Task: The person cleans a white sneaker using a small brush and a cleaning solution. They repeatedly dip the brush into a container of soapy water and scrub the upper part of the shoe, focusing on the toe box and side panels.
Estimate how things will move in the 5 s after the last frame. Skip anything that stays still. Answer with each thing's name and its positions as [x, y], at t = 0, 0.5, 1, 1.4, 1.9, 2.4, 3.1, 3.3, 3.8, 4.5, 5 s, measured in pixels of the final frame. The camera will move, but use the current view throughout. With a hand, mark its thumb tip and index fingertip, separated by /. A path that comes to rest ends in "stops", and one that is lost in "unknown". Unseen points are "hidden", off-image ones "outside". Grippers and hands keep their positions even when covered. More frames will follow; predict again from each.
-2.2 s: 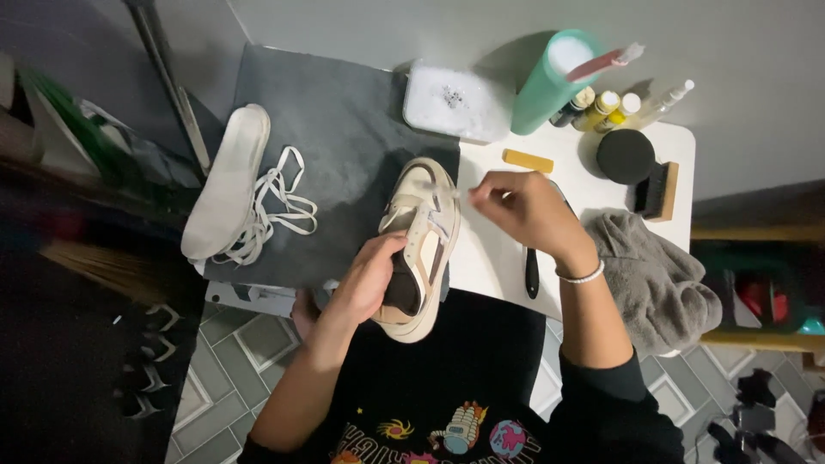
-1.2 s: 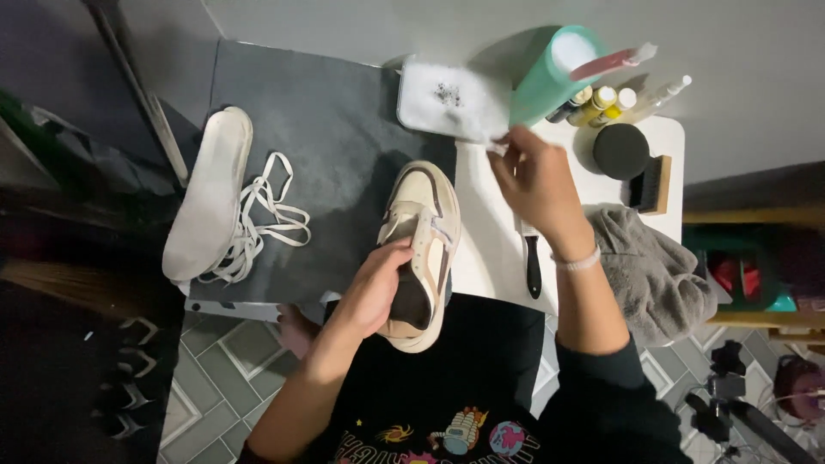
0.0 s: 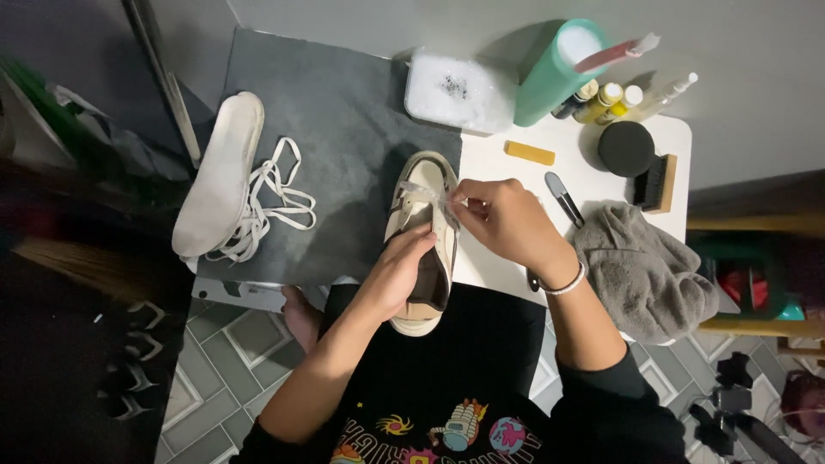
small clear toothbrush: [436, 196] [440, 199] [449, 178] [450, 197] [461, 193] [466, 205] [469, 218] [459, 190] [457, 191] [468, 221] [466, 188]
left hand: [430, 236]/[439, 222] [440, 235]/[449, 222] [442, 231]/[450, 215] [441, 228]/[440, 212] [436, 234]/[444, 217] [445, 228]/[450, 211] [437, 234]/[437, 218] stops
right hand: [456, 209]/[453, 204] [454, 208]/[446, 197] [463, 191]/[464, 202] [466, 200]/[464, 209] [477, 202]/[475, 209] [486, 222]/[484, 218] [492, 238]/[484, 234] [478, 208]/[469, 202] [474, 209]/[467, 208] [486, 241]/[481, 240] [479, 208]/[475, 203]

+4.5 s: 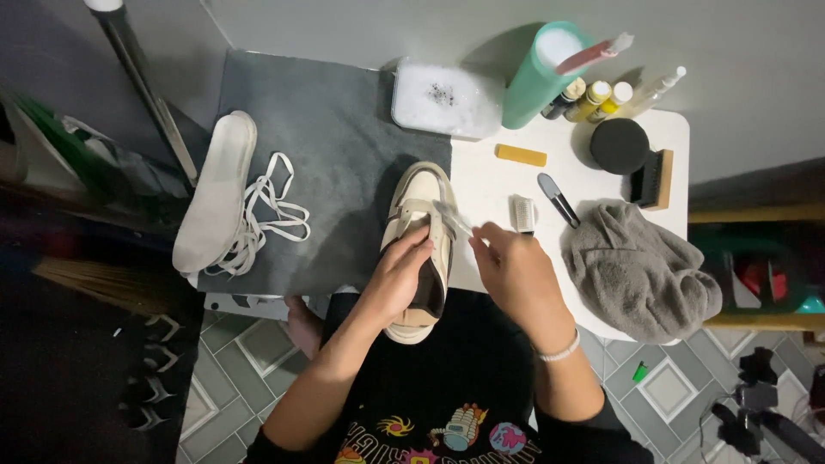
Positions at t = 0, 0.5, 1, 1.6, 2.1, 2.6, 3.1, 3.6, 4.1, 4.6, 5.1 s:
small clear toothbrush: [462, 224] [458, 192] [450, 200] [444, 188] [440, 205] [457, 189] [454, 196] [457, 207] [463, 195] [452, 188] [452, 188]
right hand: [479, 245]/[476, 243] [472, 212]/[468, 207] [469, 214]/[463, 217] [460, 198]/[458, 193] [456, 207]/[453, 213] [470, 195]/[465, 202] [469, 203]/[467, 210] [470, 222]/[467, 222] [475, 214]/[472, 208] [469, 207]/[462, 203] [473, 205]/[465, 204]

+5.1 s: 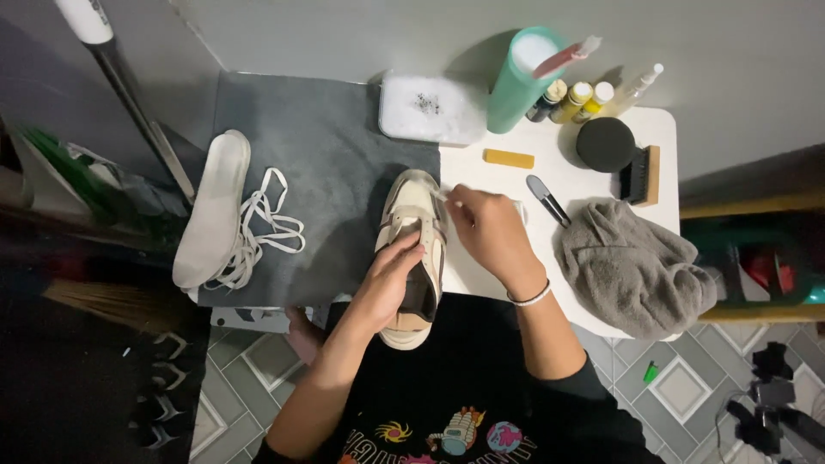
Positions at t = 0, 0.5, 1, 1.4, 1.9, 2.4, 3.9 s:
small clear toothbrush: [438, 193] [423, 213] [442, 186] [478, 184] [443, 113] [462, 132] [428, 208]
right hand: [460, 209]/[452, 208] [437, 210]/[433, 217] [462, 200]/[460, 198] [480, 195]/[480, 188] [458, 124]/[453, 118] [470, 153]/[471, 140] [442, 213]/[439, 213]

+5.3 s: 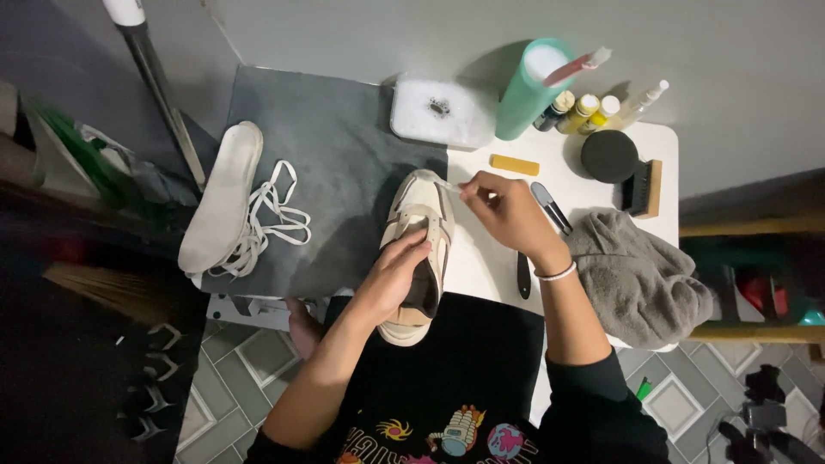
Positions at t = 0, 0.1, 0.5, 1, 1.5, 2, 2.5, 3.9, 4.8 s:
small clear toothbrush: [449, 186] [447, 196] [451, 191] [451, 191] [448, 194] [451, 198] [449, 199] [455, 211] [456, 219]
right hand: [464, 196]/[460, 199] [462, 204]/[460, 210] [465, 208]/[464, 205] [466, 211]/[461, 209] [461, 217]/[457, 216] [463, 217]/[461, 215] [460, 217]/[458, 214] [464, 225]/[461, 221] [467, 238]/[465, 237]

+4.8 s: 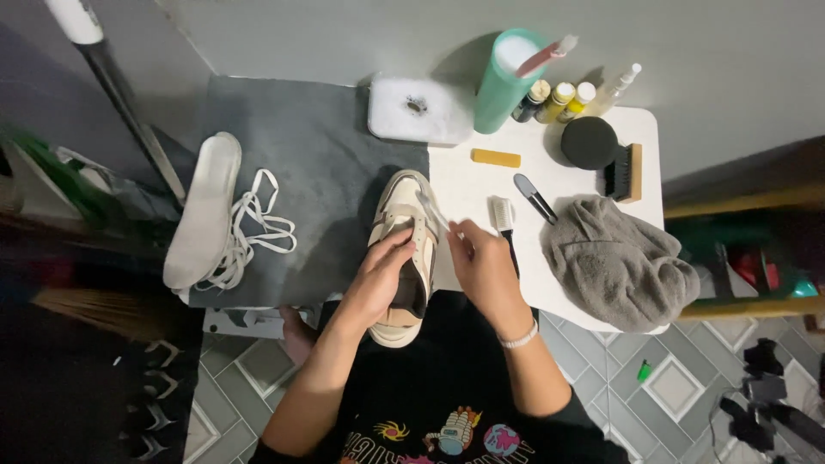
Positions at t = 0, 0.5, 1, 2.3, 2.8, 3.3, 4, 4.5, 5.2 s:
small clear toothbrush: [440, 217] [423, 215] [441, 193] [433, 112] [444, 128] [432, 160] [424, 199] [431, 220] [425, 208]
left hand: [416, 241]/[414, 224] [414, 242]/[413, 225] [393, 246]/[401, 229] [361, 245]/[372, 232] [364, 243]/[373, 229] [362, 244]/[372, 229] [368, 244]/[379, 229] stops
right hand: [452, 235]/[451, 234] [437, 229]/[433, 227] [460, 213]/[458, 210] [444, 125]/[446, 121] [454, 144]/[454, 131] [455, 172]/[450, 173] [437, 216]/[436, 215] [444, 238]/[445, 238] [439, 227]/[440, 227]

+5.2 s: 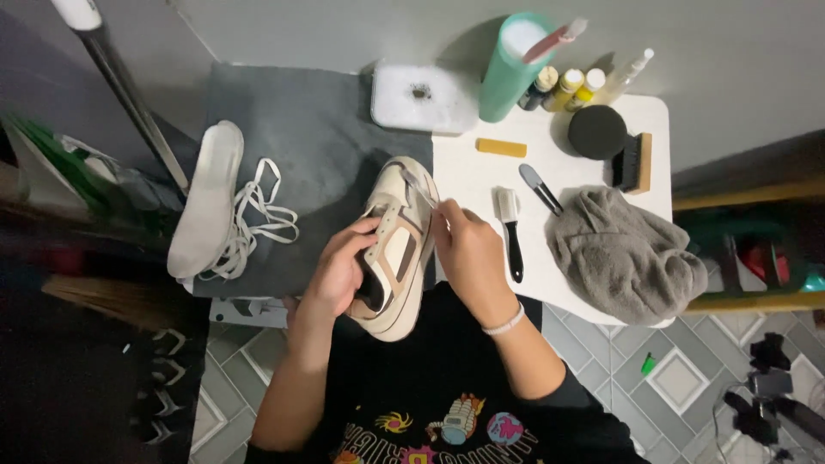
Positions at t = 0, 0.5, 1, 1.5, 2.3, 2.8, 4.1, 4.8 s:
white and beige sneaker: [397, 247] [397, 247] [405, 246] [412, 243] stops
small clear toothbrush: [427, 197] [430, 190] [453, 205] [447, 208] [454, 215] [449, 212] [448, 235] [443, 199]
left hand: [375, 235]/[387, 220] [379, 235]/[387, 218] [402, 238]/[408, 216] [422, 229]/[417, 211] [423, 230]/[416, 212] [424, 225]/[416, 208] [417, 236]/[416, 219] [420, 232]/[416, 214]
right hand: [441, 217]/[442, 217] [443, 209]/[444, 212] [462, 224]/[463, 225] [453, 220]/[456, 229] [465, 234]/[463, 243] [458, 226]/[458, 241] [462, 256]/[465, 274] [451, 217]/[451, 223]

